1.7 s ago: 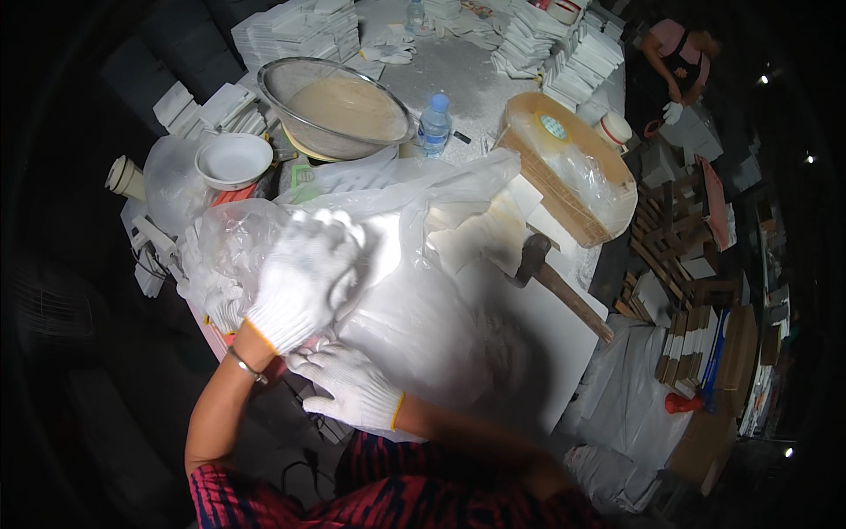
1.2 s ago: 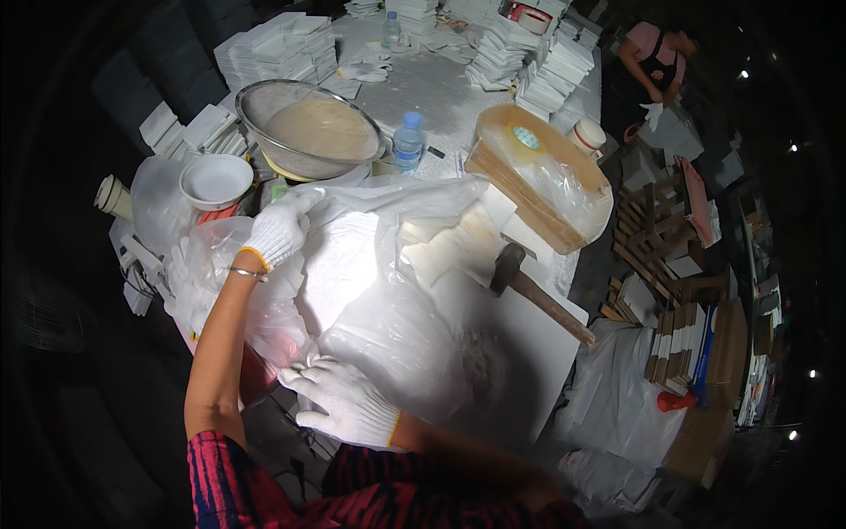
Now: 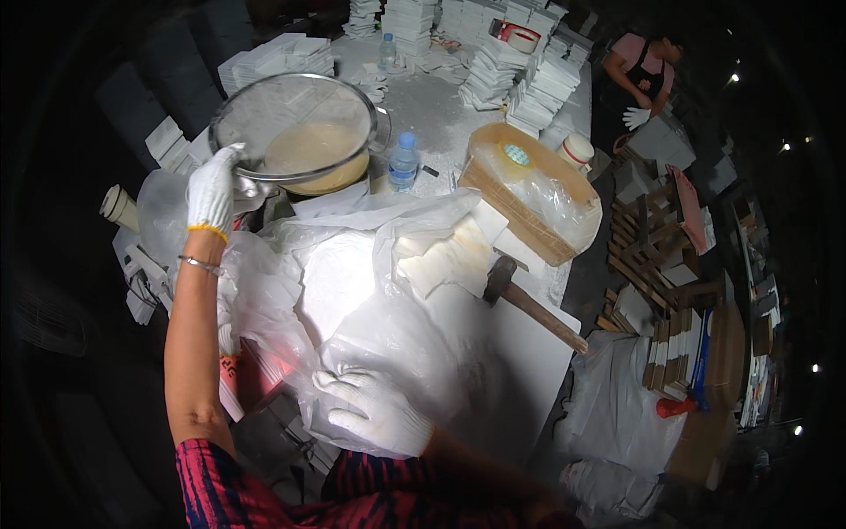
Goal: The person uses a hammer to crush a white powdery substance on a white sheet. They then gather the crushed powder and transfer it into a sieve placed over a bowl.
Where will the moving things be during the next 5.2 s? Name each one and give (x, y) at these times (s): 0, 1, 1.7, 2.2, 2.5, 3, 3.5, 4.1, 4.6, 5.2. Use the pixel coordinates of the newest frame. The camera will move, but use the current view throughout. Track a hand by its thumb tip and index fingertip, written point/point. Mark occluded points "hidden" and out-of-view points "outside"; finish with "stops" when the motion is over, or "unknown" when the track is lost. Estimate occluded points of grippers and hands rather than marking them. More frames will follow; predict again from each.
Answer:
round metal mesh sieve: (293, 128) (328, 273) (350, 305) (325, 287) (323, 278) stops
yellow enamel bowl: (315, 156) (315, 156) (315, 156) (315, 156) (315, 156) (315, 156) (315, 156) (315, 156) (291, 150) (488, 317)
large translucent plastic bag: (377, 317) (368, 372) stops
left hand: (230, 149)/(245, 154) (244, 292)/(233, 276) (224, 303)/(216, 285) (223, 327)/(217, 326) (226, 327)/(216, 321) (196, 375)/(191, 371) (219, 367)/(216, 359) (238, 216)/(217, 195) (238, 149)/(239, 147) (414, 280)/(385, 296)
right hand: (334, 417)/(321, 388) (395, 304)/(390, 296) (427, 316)/(425, 325) (393, 311)/(393, 305) (390, 303)/(386, 296) (446, 327)/(431, 322) (456, 357)/(441, 350) (480, 366)/(466, 356) (566, 395)/(549, 378) (528, 382)/(526, 346)

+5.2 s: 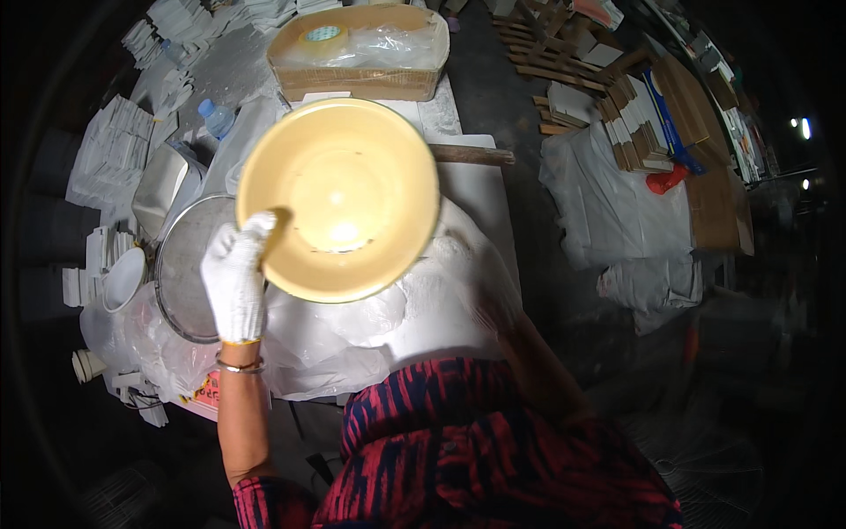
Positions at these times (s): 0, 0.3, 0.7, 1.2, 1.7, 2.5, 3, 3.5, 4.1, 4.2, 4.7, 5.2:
yellow enamel bowl: (338, 200) (432, 209) (482, 217) (486, 222) (493, 221) (481, 228) (469, 229) (450, 244) (474, 244) (468, 246) (358, 194) (215, 229)
large translucent plastic bag: (317, 331) (317, 331) (305, 288) (308, 283) (301, 283) (297, 315) stops
pile of white powder: hidden hidden (395, 263) (395, 263) (395, 263) (395, 263) (389, 260) (407, 255) (374, 236) (368, 233) (335, 215) (221, 238)
left hand: (249, 222)/(237, 256) (363, 274)/(331, 260) (338, 328)/(336, 286) (347, 330)/(333, 283) (317, 302)/(307, 304) (361, 373)/(357, 328) (383, 234)/(351, 220) (422, 236)/(395, 218) (472, 277)/(463, 234) (451, 284)/(444, 248) (359, 313)/(345, 284) (368, 318)/(358, 295)
right hand: (421, 239)/(413, 198) (492, 225)/(478, 203) (528, 234)/(522, 215) (525, 239)/(523, 219) (525, 235)/(534, 213) (502, 238)/(521, 192) (492, 244)/(510, 191) (471, 265)/(488, 215) (504, 263)/(494, 254) (501, 262)/(492, 251) (385, 190)/(371, 163) (234, 216)/(213, 196)

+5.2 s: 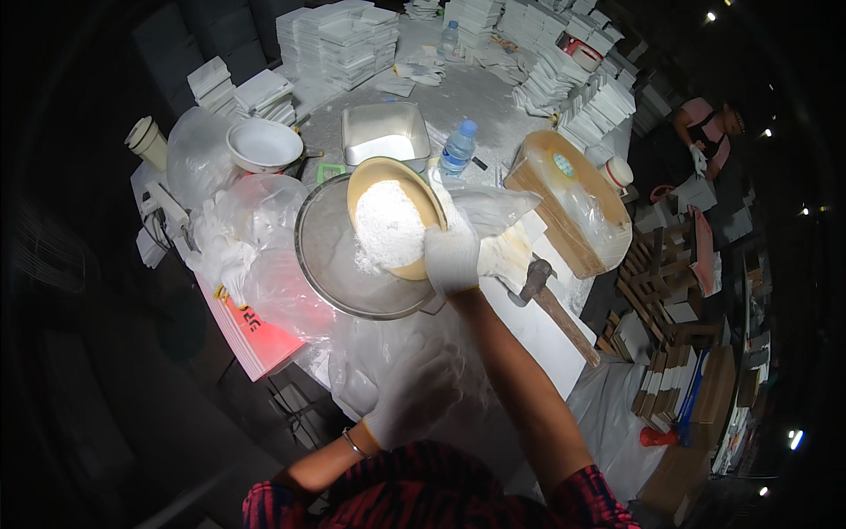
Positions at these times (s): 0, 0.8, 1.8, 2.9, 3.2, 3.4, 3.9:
yellow enamel bowl: (397, 218) (413, 207) (570, 392) (563, 402) stops
large translucent plastic bag: (377, 346) (377, 346) (377, 346) (368, 363) (362, 360) (360, 359) (352, 332)
pile of white powder: (389, 226) (374, 251) stops
left hand: (448, 393)/(457, 372) (440, 400)/(443, 374) (511, 364)/(526, 327) (439, 333)/(448, 310) (398, 347)/(413, 312) (392, 339)/(397, 307) (384, 398)/(393, 363)
right hand: (431, 232)/(427, 199) (459, 235)/(436, 180) (580, 417)/(599, 405) (567, 430)/(592, 416) stops

